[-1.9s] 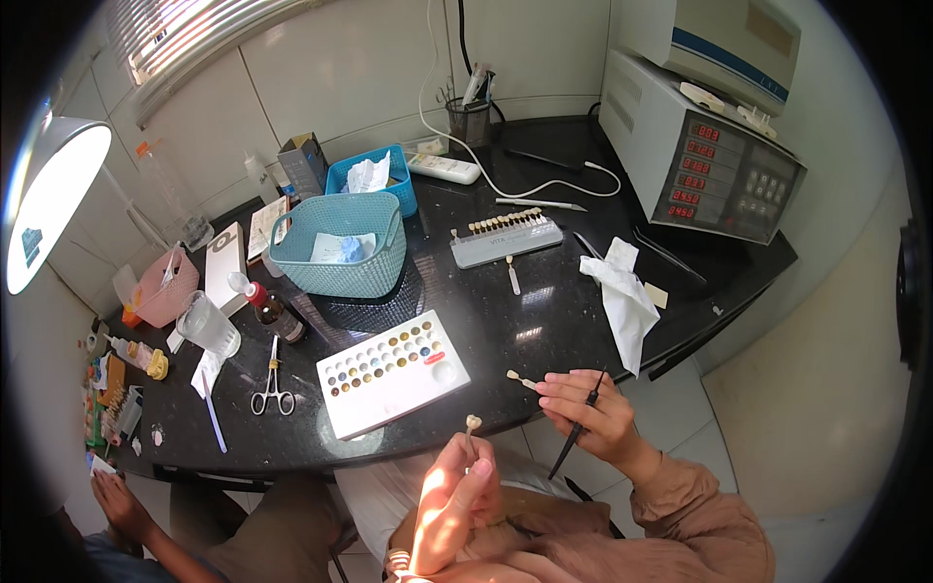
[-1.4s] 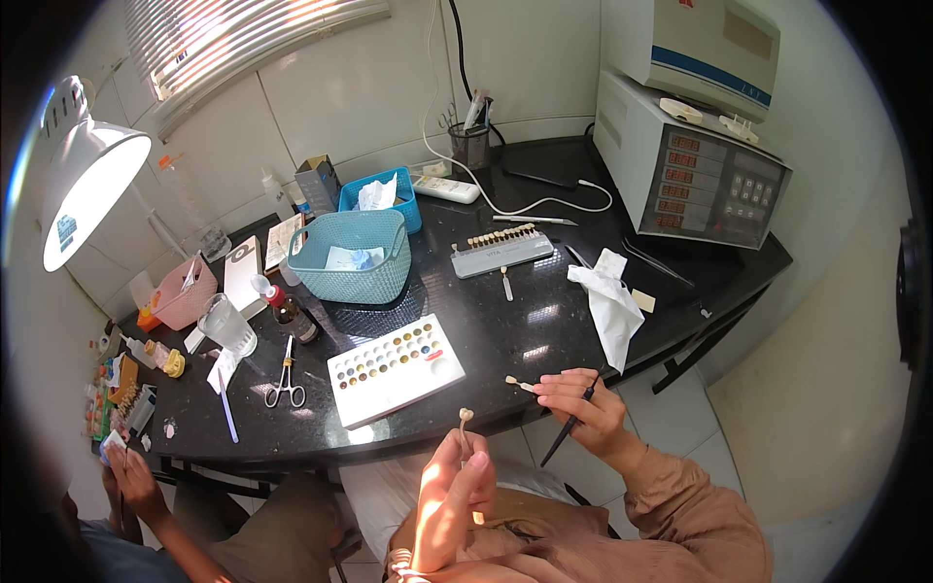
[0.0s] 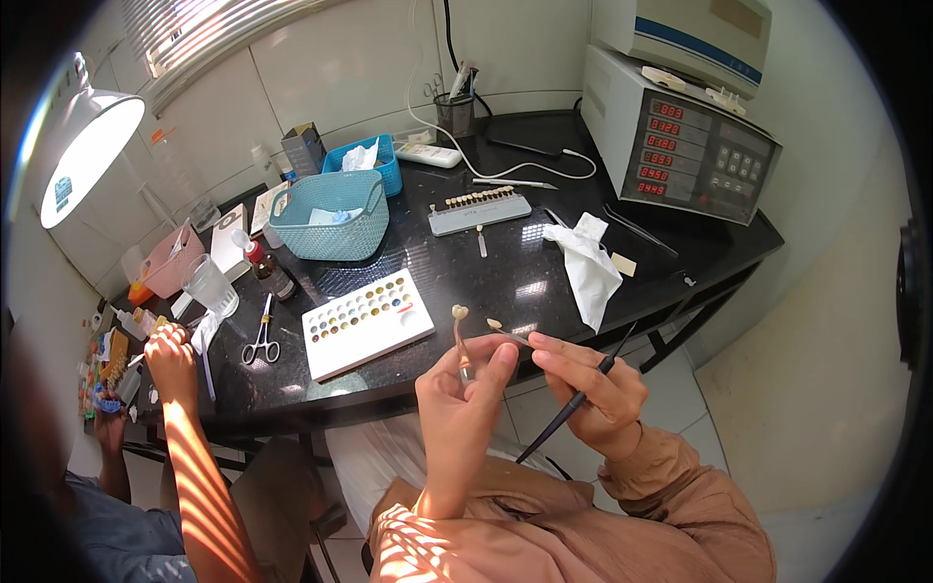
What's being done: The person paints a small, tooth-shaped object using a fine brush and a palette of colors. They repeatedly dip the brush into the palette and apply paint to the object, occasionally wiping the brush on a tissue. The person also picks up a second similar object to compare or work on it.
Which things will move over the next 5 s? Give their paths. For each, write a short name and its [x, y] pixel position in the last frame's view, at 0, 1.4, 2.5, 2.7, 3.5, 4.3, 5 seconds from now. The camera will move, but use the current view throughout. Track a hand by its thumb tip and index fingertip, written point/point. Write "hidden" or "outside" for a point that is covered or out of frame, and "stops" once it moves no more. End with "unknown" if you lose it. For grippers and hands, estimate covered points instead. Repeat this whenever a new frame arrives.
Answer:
metal forceps with tooth crown: [462, 350] [437, 365] [430, 358] [448, 354] [442, 376] [471, 358] [542, 398]
tooth shade guide tab: [509, 334] [501, 364] [487, 377] [497, 366] [501, 357] [574, 312] [570, 375]
fine dark paintbrush: [576, 399] [575, 412] [568, 414] [575, 405] [578, 413] [631, 372] [625, 406]
left hand: [508, 350]/[508, 343] [484, 363]/[489, 355] [449, 352]/[484, 357] [466, 348]/[503, 352] [490, 367]/[496, 366] [461, 358]/[496, 361] [516, 389]/[533, 435]
right hand: [554, 367]/[544, 350] [523, 390]/[517, 362] [515, 398]/[508, 380] [524, 390]/[516, 371] [530, 383]/[526, 367] [572, 347]/[565, 314] [574, 405]/[576, 360]

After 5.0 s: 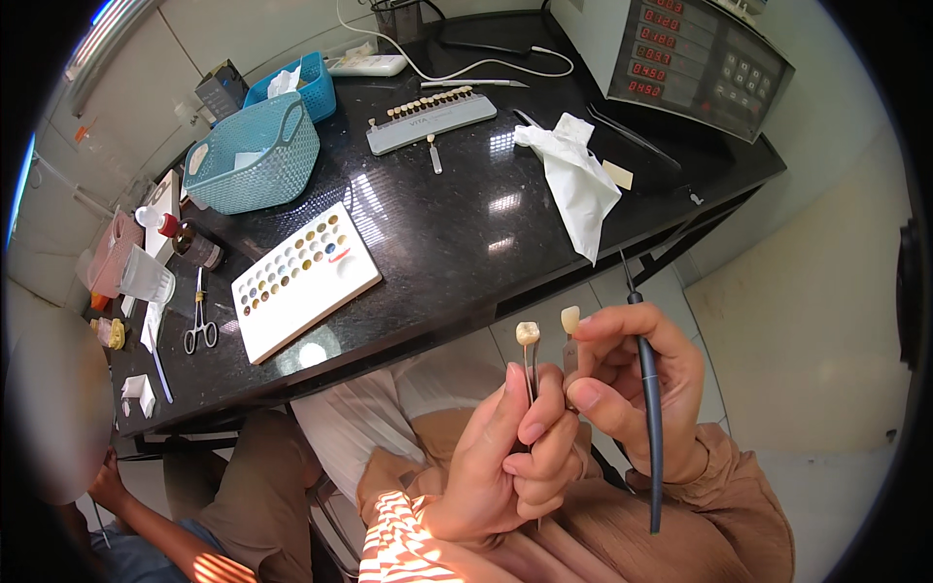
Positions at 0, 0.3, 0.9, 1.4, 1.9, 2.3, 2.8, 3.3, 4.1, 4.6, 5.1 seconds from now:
metal forceps with tooth crown: [531, 376] [515, 370] [525, 409] [509, 396] [515, 344] [567, 330] [630, 343] [636, 333] [618, 354] [608, 379] [539, 384]
tooth shade guide tab: [570, 347] [631, 320] [580, 397] [548, 384] [540, 333] [584, 326] [644, 342] [646, 332] [638, 341] [625, 367] [565, 366]
fine dark paintbrush: [650, 394] [700, 381] [673, 433] [644, 430] [606, 389] [631, 373] [676, 381] [681, 363] [673, 377] [664, 393] [609, 395]
left hand: [494, 364]/[522, 432] [478, 377]/[547, 419] [509, 439]/[557, 445] [502, 427]/[531, 435] [516, 365]/[530, 380] [568, 347]/[576, 361] [631, 352]/[633, 369] [640, 339]/[639, 354] [628, 370]/[625, 376] [612, 394]/[607, 384] [553, 400]/[551, 395]
right hand: [577, 391]/[577, 324] [620, 375]/[629, 299] [586, 439]/[605, 380] [559, 427]/[573, 378] [546, 371]/[560, 339] [583, 358]/[600, 334] [639, 364]/[654, 348] [647, 352]/[659, 338] [640, 366]/[651, 355] [620, 383]/[649, 376] [572, 388]/[595, 377]

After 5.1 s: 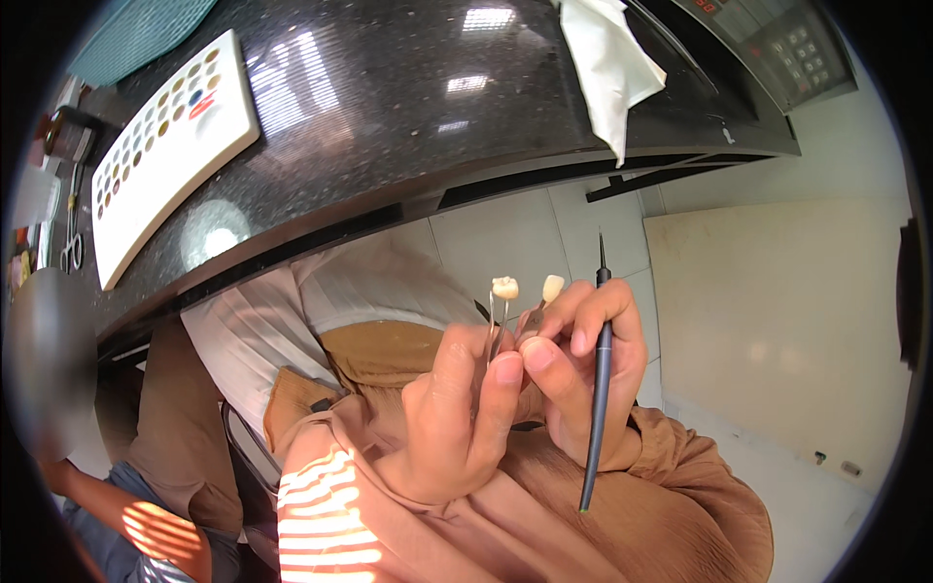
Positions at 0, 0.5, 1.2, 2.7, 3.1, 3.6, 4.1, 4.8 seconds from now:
metal forceps with tooth crown: [494, 329] [465, 314] [433, 330] [431, 313] [436, 313] [435, 313] [434, 311] [437, 320]
tooth shade guide tab: [538, 310] [501, 301] [470, 318] [459, 304] [459, 302] [457, 301] [457, 302] [462, 308]
fine dark paintbrush: [602, 373] [626, 364] [534, 418] [527, 413] [523, 415] [525, 419] [515, 419] [545, 450]
left hand: [513, 360]/[509, 347] [474, 346]/[470, 334] [442, 365]/[443, 348] [442, 356]/[433, 348] [442, 354]/[433, 334] [440, 352]/[429, 344] [433, 355]/[432, 350] [447, 361]/[435, 348]
right hand: [548, 352]/[582, 338] [694, 409]/[626, 312] [503, 417]/[568, 368] [484, 377]/[528, 358] [477, 375]/[510, 368] [480, 367]/[509, 363] [476, 368]/[504, 363] [473, 377]/[508, 377]

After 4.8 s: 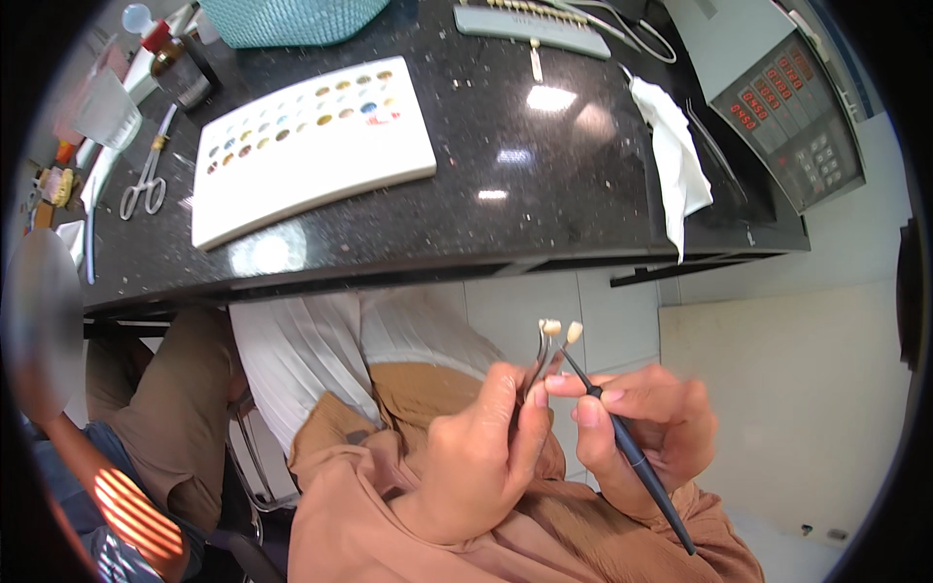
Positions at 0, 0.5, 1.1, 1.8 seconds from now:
metal forceps with tooth crown: [541, 359] [504, 356] [350, 389] [132, 380]
tooth shade guide tab: [563, 351] [533, 344] [392, 365] [152, 354]
fine dark paintbrush: [631, 452] [668, 438] [661, 435] [669, 512]
left hand: [544, 393]/[535, 382] [512, 388]/[503, 372] [364, 413]/[379, 410] [156, 402]/[188, 418]
right hand: [578, 400]/[613, 396] [631, 389]/[647, 372] [634, 384]/[645, 382] [597, 449]/[571, 426]

